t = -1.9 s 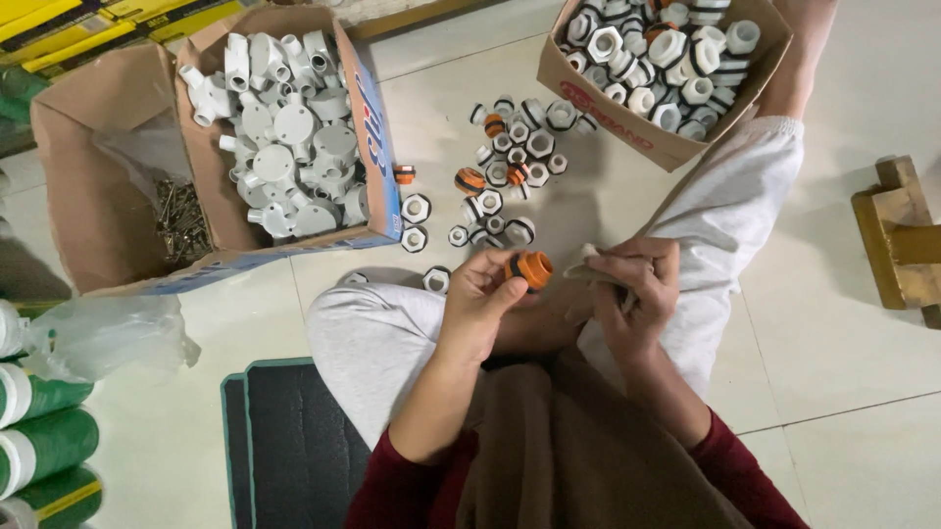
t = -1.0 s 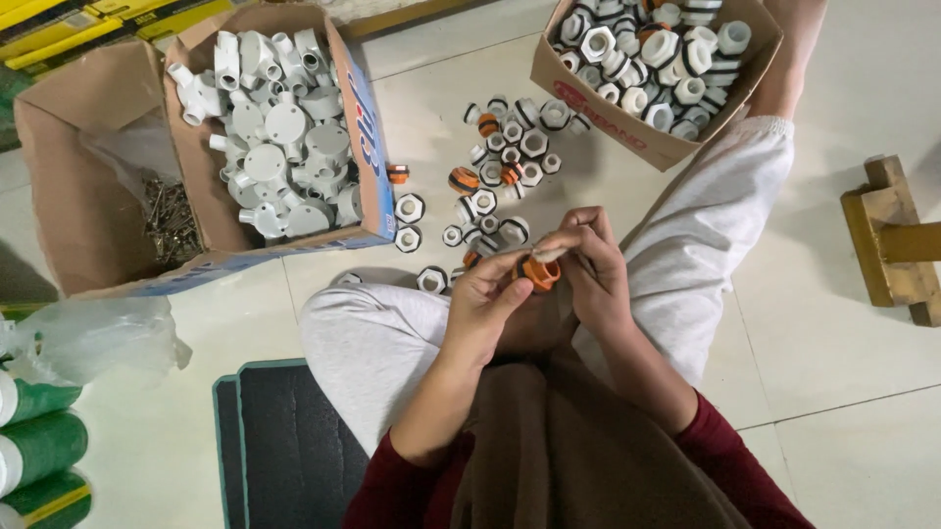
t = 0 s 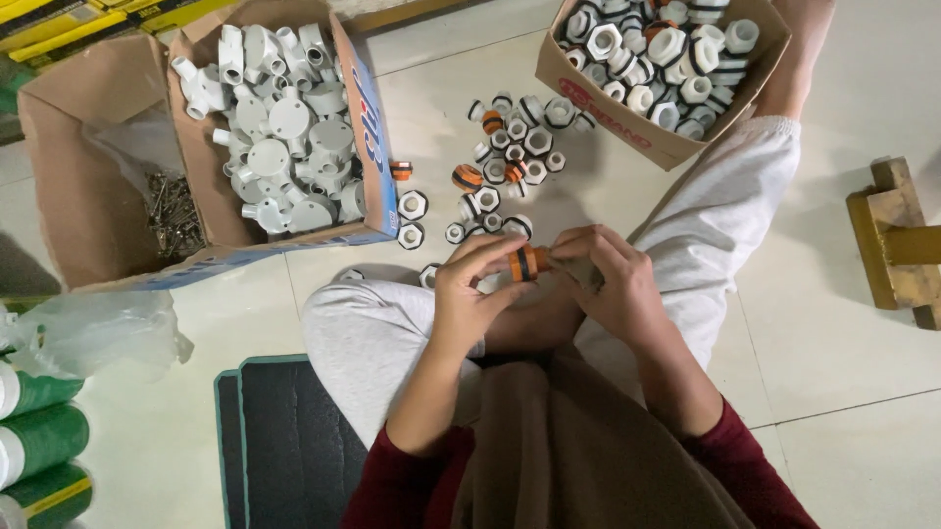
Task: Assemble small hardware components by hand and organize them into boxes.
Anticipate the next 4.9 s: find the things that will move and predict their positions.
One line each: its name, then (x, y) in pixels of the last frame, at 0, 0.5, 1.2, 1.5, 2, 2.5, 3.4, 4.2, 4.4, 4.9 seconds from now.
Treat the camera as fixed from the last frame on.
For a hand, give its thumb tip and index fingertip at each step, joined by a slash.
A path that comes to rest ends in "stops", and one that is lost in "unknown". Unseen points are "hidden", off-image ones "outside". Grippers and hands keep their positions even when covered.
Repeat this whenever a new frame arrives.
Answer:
orange fitting with black ring: (528, 263) (517, 271) (507, 259) (521, 273) (513, 250) (495, 245) (541, 269) (543, 276) (516, 255) (516, 257)
beige wiping cloth: (579, 270) (571, 276) (579, 265) (556, 257) (552, 304) (560, 278) (578, 257) (561, 266) (569, 267) (572, 265)
left hand: (537, 285)/(524, 239) (530, 293)/(513, 248) (524, 277)/(508, 242) (538, 293)/(528, 249) (524, 266)/(498, 230) (511, 258)/(492, 221) (540, 293)/(531, 248) (542, 286)/(541, 256) (514, 271)/(505, 236) (524, 275)/(517, 240)
right hand: (552, 261)/(543, 241) (540, 280)/(553, 265) (579, 251)/(564, 230) (552, 256)/(534, 259) (538, 264)/(520, 255) (552, 259)/(533, 254) (575, 253)/(559, 253) (557, 245)/(537, 251) (553, 259)/(541, 252) (560, 259)/(540, 252)

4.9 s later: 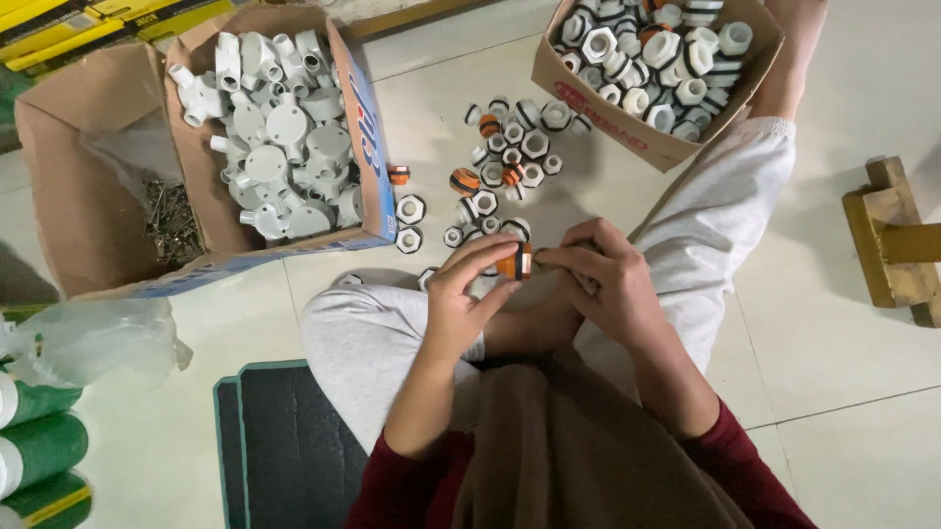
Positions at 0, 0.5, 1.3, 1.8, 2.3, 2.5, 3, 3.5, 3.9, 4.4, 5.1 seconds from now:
orange fitting with black ring: (515, 262) (520, 260) (510, 268) (507, 266) (514, 272) (513, 268) (566, 217) (673, 44) (668, 2) outside hidden
beige wiping cloth: (570, 269) (576, 278) (566, 273) (567, 310) (544, 261) (540, 261) (577, 256) (653, 109) (661, 57) (571, 236) (525, 299)
left hand: (523, 279)/(516, 244) (527, 277)/(522, 242) (518, 282)/(508, 247) (511, 275)/(515, 268) (521, 294)/(505, 251) (527, 285)/(509, 246) (569, 231)/(552, 212) (674, 82)/(645, 32) (683, 60)/(652, 14) (579, 254)/(569, 213) (475, 281)/(469, 259)
right hand: (559, 263)/(538, 256) (553, 266)/(537, 246) (544, 270)/(541, 274) (540, 274)/(531, 264) (551, 245)/(538, 229) (543, 259)/(528, 245) (572, 230)/(571, 207) (668, 66)/(671, 58) (671, 47)/(677, 41) (557, 226)/(567, 207) (533, 271)/(533, 271)

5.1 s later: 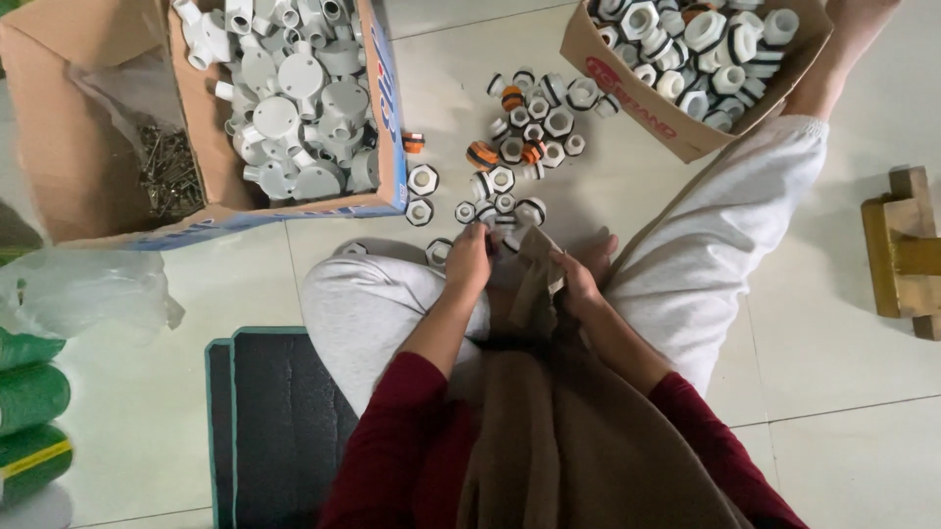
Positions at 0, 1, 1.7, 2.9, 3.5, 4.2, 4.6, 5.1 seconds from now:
beige wiping cloth: (537, 279) (537, 267) (552, 277) (553, 276) (542, 253) (540, 271) (541, 251) (552, 255)
orange fitting with black ring: (490, 238) (520, 244) (533, 255) (533, 242) (522, 248) (520, 232) (522, 238) (534, 249)
left hand: (487, 258)/(483, 234) (532, 254)/(522, 228) (535, 264)/(544, 243) (529, 254)/(522, 230) (526, 252)/(525, 232) (519, 244)/(512, 223) (523, 248)/(520, 225) (528, 252)/(528, 232)
right hand: (548, 252)/(547, 252) (539, 241)/(535, 228) (550, 240)/(545, 237) (549, 240)/(547, 240) (546, 251)/(539, 240) (539, 256)/(531, 249) (540, 251)/(530, 238) (547, 246)/(540, 231)

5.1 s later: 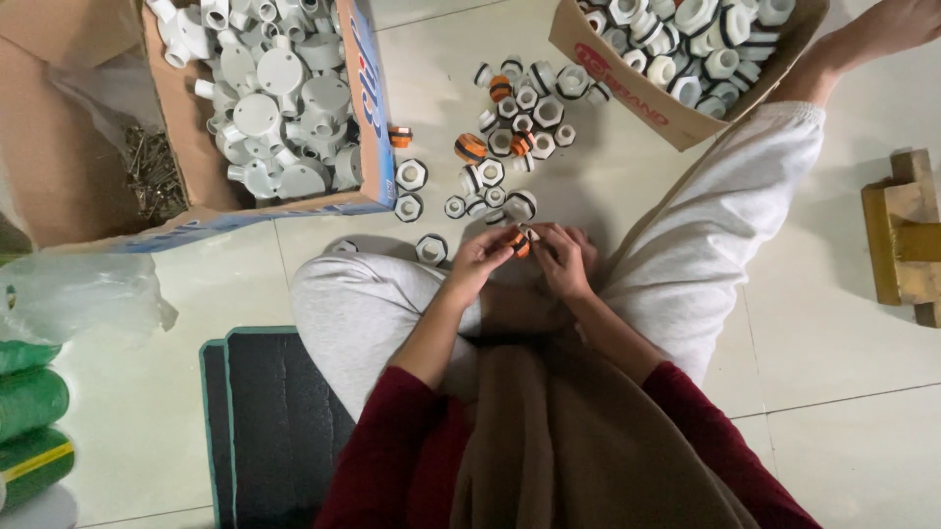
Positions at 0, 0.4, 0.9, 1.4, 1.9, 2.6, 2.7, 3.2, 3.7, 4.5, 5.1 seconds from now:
beige wiping cloth: (538, 250) (538, 251) (530, 259) (531, 260) (524, 260) (540, 247) (541, 250) (540, 252) (538, 252) (547, 257) (604, 181)
orange fitting with black ring: (520, 244) (514, 235) (510, 257) (512, 255) (500, 229) (503, 229) (508, 237) (511, 241) (512, 242) (510, 249) (563, 173)
left hand: (515, 247)/(515, 226) (517, 249)/(506, 224) (515, 249)/(512, 255) (514, 244)/(512, 246) (508, 243)/(491, 220) (507, 240)/(497, 214) (516, 251)/(505, 220) (519, 255)/(509, 229) (516, 249)/(505, 235) (514, 249)/(511, 237) (594, 173)/(590, 151)
right hand: (533, 240)/(525, 226) (534, 238)/(525, 229) (533, 247)/(519, 244) (533, 246)/(519, 238) (529, 244)/(521, 243) (530, 241)/(534, 227) (527, 244)/(529, 231) (525, 245)/(528, 234) (525, 251)/(524, 233) (531, 252)/(533, 243) (633, 157)/(626, 149)

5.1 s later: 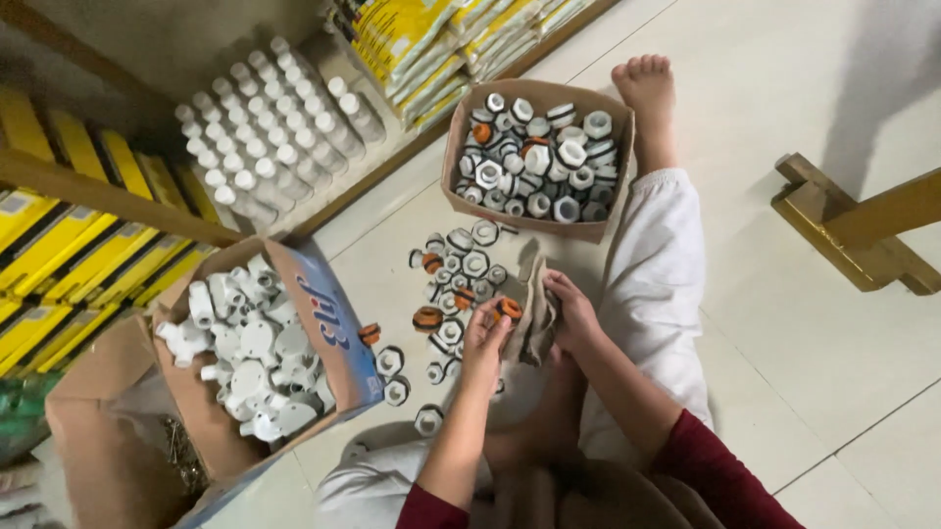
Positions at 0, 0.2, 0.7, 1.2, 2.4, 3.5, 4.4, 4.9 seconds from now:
beige wiping cloth: (532, 309) (546, 258) (536, 256) (478, 352) (511, 378) (501, 399) (518, 396) (518, 395)
orange fitting with black ring: (506, 309) (507, 237) (500, 128) (500, 128) hidden hidden hidden hidden
white fitting with black ring: (468, 376) (468, 376) (468, 376) hidden (470, 377) (481, 381) (489, 391) (472, 379)
left hand: (510, 316)/(502, 298) (507, 230)/(503, 232) (504, 188)/(492, 168) (484, 371)/(469, 361) (477, 383)/(468, 382) (481, 379)/(482, 381) (492, 397)/(485, 380) (479, 388)/(462, 374)
right hand: (545, 281)/(538, 276) (565, 213)/(528, 228) (546, 239)/(535, 244) (483, 348)/(483, 342) (511, 349)/(537, 326) (484, 395)/(479, 376) (501, 364)/(506, 354) (491, 367)/(491, 366)

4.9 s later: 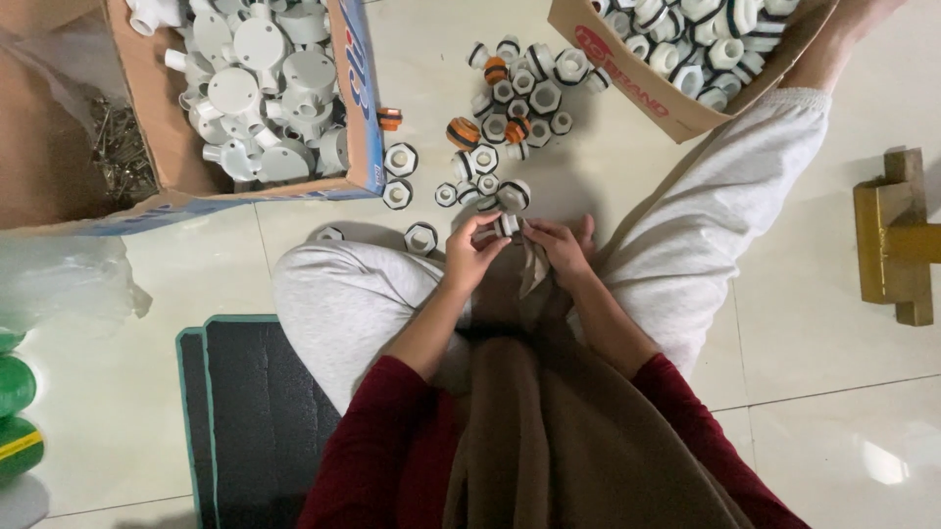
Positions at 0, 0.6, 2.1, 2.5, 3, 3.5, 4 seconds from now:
right hand: (520, 223)/(517, 222) (528, 232)/(527, 220) (540, 230)/(537, 226) (533, 228)/(519, 225) (534, 226)/(526, 221) (539, 222)/(531, 221) (525, 232)/(519, 224)

